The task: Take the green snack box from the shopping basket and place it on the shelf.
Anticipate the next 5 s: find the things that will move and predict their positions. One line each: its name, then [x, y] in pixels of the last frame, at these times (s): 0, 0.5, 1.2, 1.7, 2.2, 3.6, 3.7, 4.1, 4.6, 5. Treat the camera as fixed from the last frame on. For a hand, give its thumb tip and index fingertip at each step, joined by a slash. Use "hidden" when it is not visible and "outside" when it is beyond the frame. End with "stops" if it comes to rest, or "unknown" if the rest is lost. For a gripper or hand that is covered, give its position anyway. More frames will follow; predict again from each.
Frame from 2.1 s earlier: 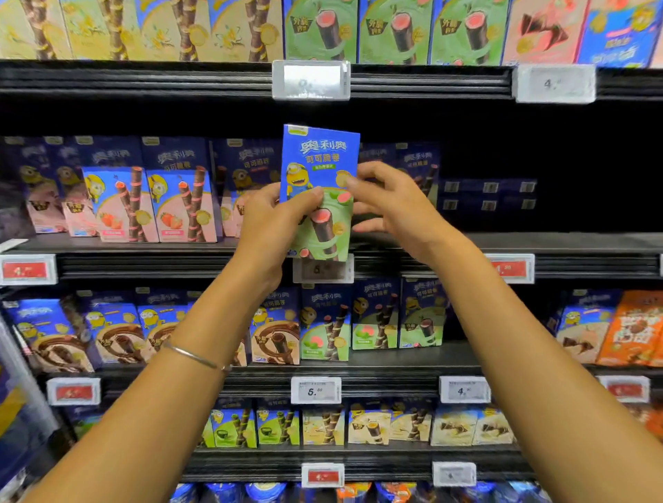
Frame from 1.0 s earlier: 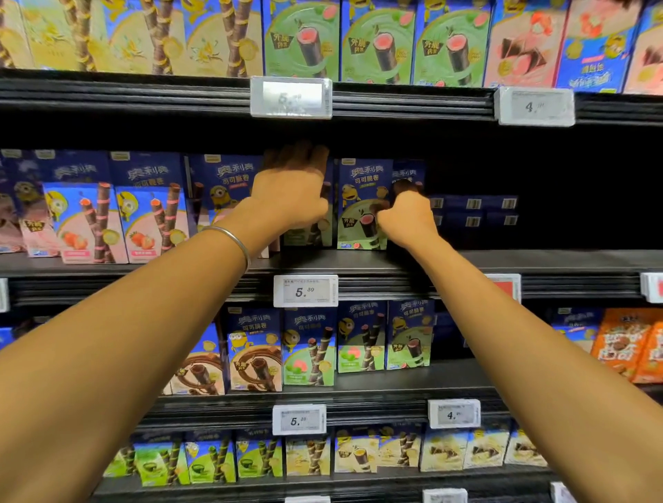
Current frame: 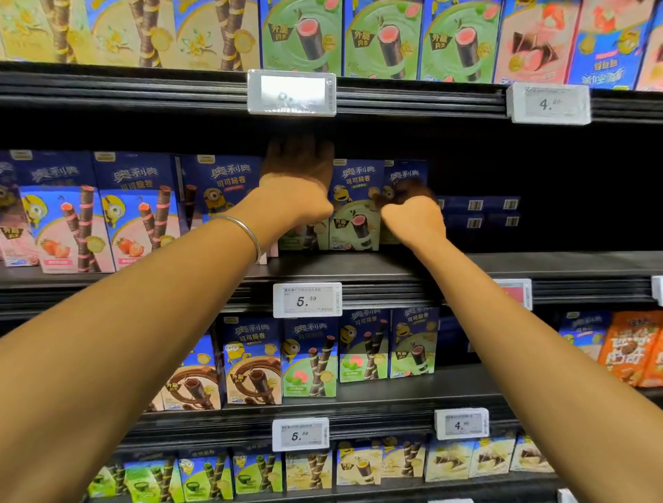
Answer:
green and blue Oreo wafer roll box: [355, 204] [355, 206] [353, 204] [349, 217] [349, 217] hidden hidden hidden hidden hidden
left hand: [327, 207]/[324, 151] [349, 216]/[345, 143] [344, 217]/[337, 158] [362, 202]/[336, 166] [346, 409]/[343, 396] outside outside outside outside outside
right hand: [383, 205]/[391, 207] [403, 214]/[409, 208] [406, 216]/[413, 208] [429, 201]/[440, 195] [502, 353]/[479, 345] outside outside outside outside outside

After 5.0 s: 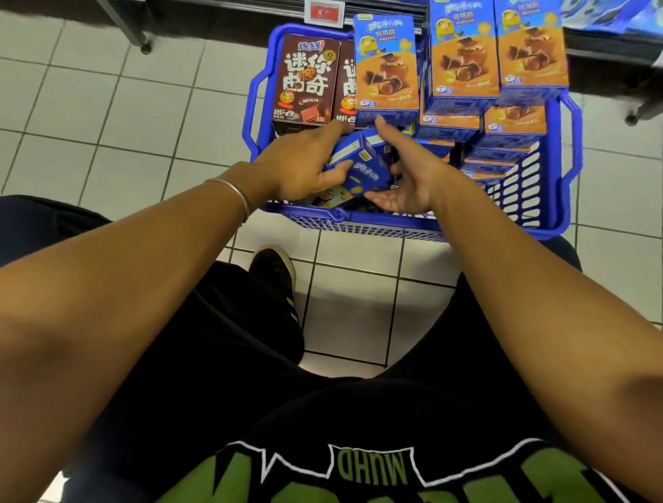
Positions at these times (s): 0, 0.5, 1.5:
green and blue Oreo wafer roll box: [357, 168] [345, 170] [277, 77]
green and blue Oreo wafer roll box: hidden [367, 145] [308, 34]
left hand: [353, 168]/[346, 133] [339, 191]/[342, 147] [264, 58]/[316, 70]
right hand: [370, 123]/[364, 159] [389, 134]/[376, 168] [428, 120]/[437, 108]

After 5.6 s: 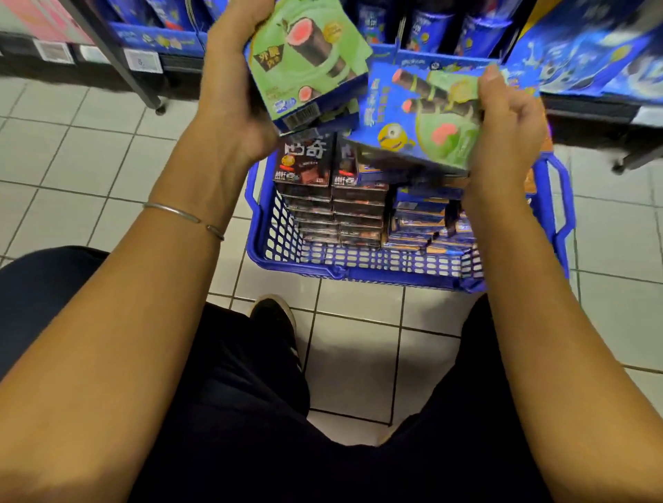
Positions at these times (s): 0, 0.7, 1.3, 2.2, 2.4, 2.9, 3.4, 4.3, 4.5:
green and blue Oreo box with striped sticks: [423, 116] outside hidden hidden hidden hidden hidden hidden hidden
left hand: [279, 26]/[322, 43] [315, 40]/[332, 52] unknown
right hand: [489, 71]/[485, 97] outside/[402, 50] unknown

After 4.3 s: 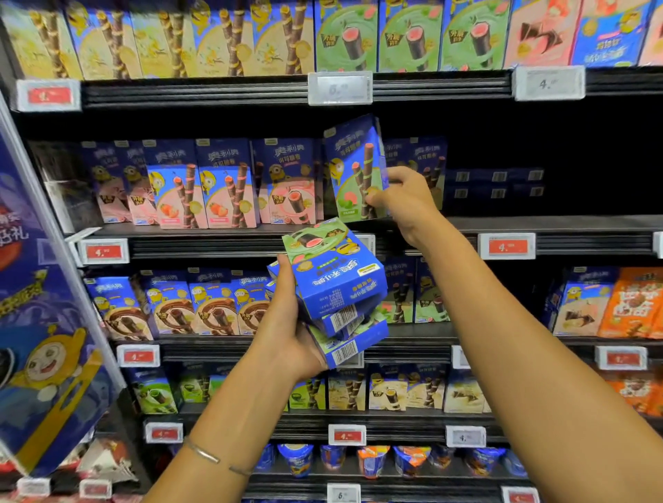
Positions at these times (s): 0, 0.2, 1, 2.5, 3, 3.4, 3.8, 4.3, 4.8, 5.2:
green and blue Oreo box with striped sticks: [356, 170] [350, 178] [346, 179] [352, 177] stops
green and blue Oreo wafer roll box: [334, 270] [334, 272] [333, 271] [357, 301] [396, 306] [429, 283] [431, 269] [395, 233] [416, 180] [423, 168]
green and blue Oreo wafer roll box: [337, 319] [338, 323] [336, 322] [329, 350] [349, 331] [385, 334] [406, 341] [379, 318] [355, 309] [332, 234]
green and blue Oreo wafer roll box: [352, 344] [353, 346] [351, 340] [297, 294] [319, 302] [329, 320] [361, 297] [326, 276] [310, 260] [280, 190]
left hand: [294, 249]/[349, 278] [297, 252]/[351, 281] [296, 252]/[350, 280] [314, 283]/[342, 297] [351, 296]/[349, 306] [362, 298]/[392, 312] [386, 295]/[411, 302] [358, 275]/[364, 275] [342, 284]/[336, 282] [318, 211]/[310, 209]
right hand: [369, 201]/[371, 182] [361, 204]/[367, 196] [358, 202]/[373, 193] [346, 275]/[370, 284] [410, 298]/[405, 285] [465, 267]/[464, 246] [441, 230]/[458, 238] [422, 222]/[432, 234] [435, 187]/[432, 189] [438, 165]/[454, 153]

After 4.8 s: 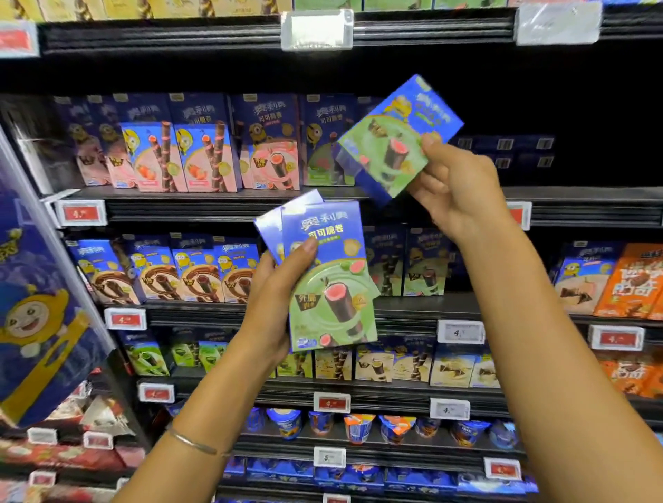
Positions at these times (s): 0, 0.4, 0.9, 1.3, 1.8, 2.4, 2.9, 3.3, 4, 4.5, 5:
green and blue Oreo wafer roll box: [400, 138] [413, 127] [386, 141] [381, 140] [378, 139] [380, 126] [380, 126] [380, 126] [380, 126] [380, 126] hidden
green and blue Oreo wafer roll box: [328, 276] [305, 195] [308, 177] [303, 172] [309, 172] [329, 188] [459, 134] [439, 142] [430, 142] [447, 119] [447, 119]
green and blue Oreo wafer roll box: [282, 223] [248, 145] [245, 132] [241, 124] [251, 126] [269, 161] [294, 193] [319, 184] [339, 174] [346, 159] [424, 131]
green and blue Oreo wafer roll box: hidden hidden hidden hidden hidden hidden [320, 166] [345, 155] [367, 144] [353, 144] [342, 144]
left hand: [312, 248]/[313, 248] [284, 168]/[285, 170] [284, 146]/[286, 154] [280, 140]/[286, 146] [292, 145]/[294, 151] [270, 154]/[301, 170] [259, 162]/[287, 178] [288, 147]/[308, 169] [311, 135]/[327, 158] [320, 121]/[335, 143] [331, 133]/[327, 138]
right hand: [419, 146]/[416, 147] [430, 124]/[448, 111] [388, 153]/[410, 153] [388, 155]/[409, 149] [390, 151]/[413, 145] [332, 177]/[337, 180] [466, 146]/[481, 129] [451, 154]/[461, 143] [450, 164]/[458, 155] [367, 143]/[372, 147] [434, 134]/[444, 130]

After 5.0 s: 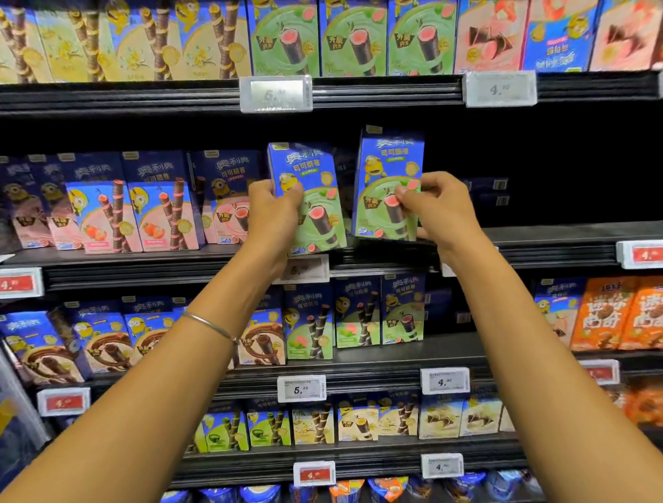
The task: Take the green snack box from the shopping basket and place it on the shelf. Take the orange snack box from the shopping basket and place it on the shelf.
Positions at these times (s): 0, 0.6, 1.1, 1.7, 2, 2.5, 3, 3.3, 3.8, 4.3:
green and blue Oreo wafer roll box: [388, 185] [378, 193] [375, 192] [373, 191] [373, 192] [373, 192] [374, 191] [379, 199] hidden hidden
green and blue Oreo wafer roll box: [308, 198] [321, 195] [319, 195] [319, 194] [319, 194] [320, 193] [320, 193] [326, 200] hidden hidden
left hand: [296, 188]/[292, 192] [312, 185]/[302, 183] [313, 206]/[289, 185] [311, 206]/[290, 188] [307, 219]/[289, 193] [306, 220]/[287, 190] [312, 205]/[281, 183] [288, 236]/[281, 226] outside outside
right hand: [399, 187]/[408, 181] [385, 196]/[403, 184] [376, 202]/[396, 189] [374, 201]/[398, 193] [376, 200]/[421, 185] [382, 201]/[418, 191] [390, 194]/[418, 188] [434, 235]/[434, 227] outside outside

